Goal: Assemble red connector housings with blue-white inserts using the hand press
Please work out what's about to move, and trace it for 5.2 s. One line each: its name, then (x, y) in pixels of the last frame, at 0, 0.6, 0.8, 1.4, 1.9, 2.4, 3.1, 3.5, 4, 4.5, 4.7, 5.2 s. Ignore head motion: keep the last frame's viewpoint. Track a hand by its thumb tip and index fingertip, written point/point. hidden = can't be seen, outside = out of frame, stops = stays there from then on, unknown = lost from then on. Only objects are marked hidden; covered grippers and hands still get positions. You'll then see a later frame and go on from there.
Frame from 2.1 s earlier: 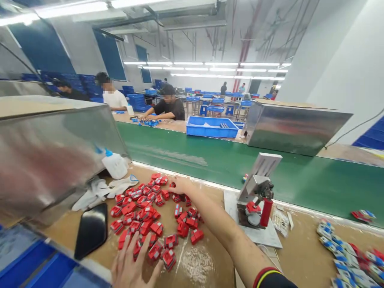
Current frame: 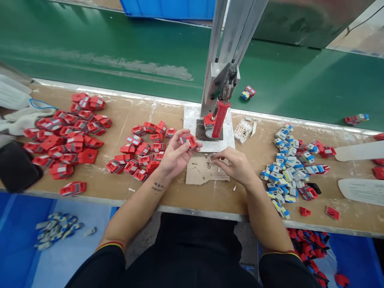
red connector housing: (189, 142) (197, 153) (200, 157) (204, 166) (203, 165) (200, 160) stops
blue-white insert: hidden hidden hidden hidden hidden hidden hidden hidden (281, 144) (250, 160) (237, 163) (212, 163)
thin cotton swab: (214, 158) (214, 159) (225, 157) (213, 165) (218, 164) (216, 158) (214, 166) (219, 160) (224, 163) stops
left hand: (190, 143)/(190, 133) (201, 159)/(195, 150) (205, 163)/(201, 155) (210, 170)/(207, 162) (209, 169)/(206, 161) (206, 163)/(204, 157) (207, 165)/(206, 159) (205, 163)/(204, 158) (204, 163)/(202, 153) (206, 166)/(205, 152) stops
right hand: (213, 159)/(212, 162) (215, 159)/(217, 162) (225, 155)/(230, 159) (217, 160)/(224, 166) (221, 162)/(227, 166) (220, 157)/(223, 161) (215, 163)/(222, 167) (219, 160)/(222, 163) (280, 144)/(281, 142) (250, 171)/(251, 155) (240, 174)/(236, 154) (213, 166)/(207, 158)

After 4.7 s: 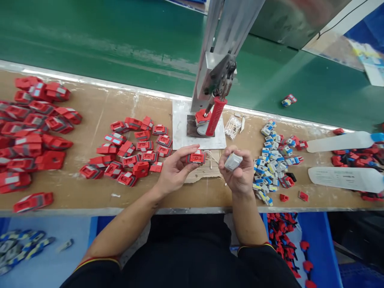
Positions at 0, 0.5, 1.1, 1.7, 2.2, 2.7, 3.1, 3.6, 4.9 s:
red connector housing: (195, 158) (196, 159) (187, 170) (201, 168) (200, 174) (193, 131) (192, 131) (191, 130) (187, 114)
blue-white insert: (233, 162) (208, 163) (192, 170) (204, 180) (202, 184) (199, 163) (197, 150) (195, 136) hidden
assembled red and blue-white connector: (202, 117) (202, 117) (202, 117) (202, 117) (202, 117) (202, 117) (202, 117) (209, 116) (274, 109)
red-handled press lever: (215, 117) (215, 117) (215, 117) (215, 117) (215, 117) (214, 120) outside outside (224, 114)
left hand: (199, 165)/(199, 151) (200, 166)/(202, 152) (187, 154)/(190, 162) (207, 195)/(204, 161) (211, 196)/(205, 163) (197, 147)/(194, 134) (197, 147)/(194, 136) (196, 144)/(194, 131) (191, 126)/(190, 108)
right hand: (236, 173)/(232, 153) (208, 165)/(203, 159) (203, 178)/(188, 177) (225, 175)/(210, 155) (216, 161)/(195, 175) (248, 143)/(219, 149) unknown

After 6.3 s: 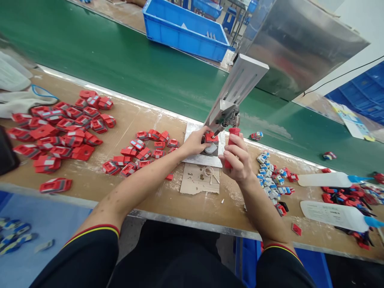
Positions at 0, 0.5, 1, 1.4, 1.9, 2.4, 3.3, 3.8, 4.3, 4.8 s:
red connector housing: hidden hidden hidden hidden (192, 154) (193, 157) (198, 166) (202, 172) (201, 171) (199, 169)
red-handled press lever: (232, 146) (223, 160) (224, 137) (221, 140) stops
thin cotton swab: (215, 176) (215, 176) (216, 176) (216, 176) (203, 169) (208, 172) (223, 170) (210, 172) (214, 171) (208, 173)
right hand: (221, 158)/(217, 159) (195, 130)/(205, 141) (202, 153)/(216, 164) (217, 177)/(222, 171) (210, 169)/(206, 172) (209, 171)/(210, 174) (228, 168)/(233, 172) (214, 171)/(220, 174) (218, 170)/(222, 175) (211, 172)/(212, 176)

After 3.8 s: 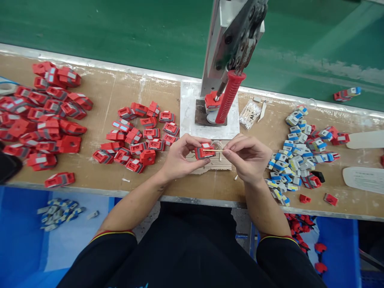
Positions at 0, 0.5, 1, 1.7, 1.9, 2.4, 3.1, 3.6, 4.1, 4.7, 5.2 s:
red connector housing: (205, 151) (203, 150) (200, 147) (201, 148) (201, 148) (199, 147) (195, 140) (198, 144) (202, 149) (193, 163) (192, 162)
blue-white insert: hidden hidden hidden hidden hidden hidden (290, 137) (249, 142) (221, 148) (207, 163) (223, 159)
thin cotton swab: (215, 150) (221, 148) (216, 148) (215, 153) (219, 151) (220, 152) (226, 152) stops
left hand: (211, 163)/(200, 149) (209, 160)/(198, 148) (208, 156)/(197, 146) (208, 156)/(199, 148) (206, 156)/(200, 148) (206, 154)/(196, 146) (203, 149)/(194, 135) (203, 152)/(199, 136) (209, 158)/(206, 144) (202, 145)/(205, 159) (202, 144)/(205, 162)
right hand: (219, 150)/(228, 154) (225, 148)/(231, 154) (218, 148)/(219, 153) (219, 152)/(228, 158) (223, 150)/(231, 155) (225, 149)/(228, 146) (288, 137)/(288, 135) (258, 144)/(250, 134) (218, 154)/(219, 137) (211, 166)/(197, 173) (220, 163)/(226, 157)

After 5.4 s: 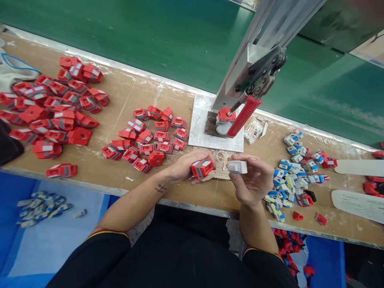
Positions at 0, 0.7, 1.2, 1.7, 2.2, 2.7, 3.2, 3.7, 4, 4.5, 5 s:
red connector housing: (202, 167) (188, 142) (198, 144) (200, 151) (200, 159) (201, 161) (196, 166) (189, 170) stops
blue-white insert: (237, 166) (263, 162) stops
small trimming blade: (265, 129) (265, 129) (264, 132) (248, 143) (218, 163) (211, 166) (203, 169) (196, 175) stops
left hand: (216, 152)/(214, 169) (182, 118)/(194, 134) (190, 140)/(206, 135) (195, 137)/(207, 147) (192, 146)/(205, 154) (193, 148)/(204, 156) (188, 153)/(200, 162) (181, 155)/(194, 168) (183, 155)/(196, 168) stops
right hand: (230, 171)/(246, 160) (247, 169)/(244, 168) (268, 134)/(260, 133) unknown

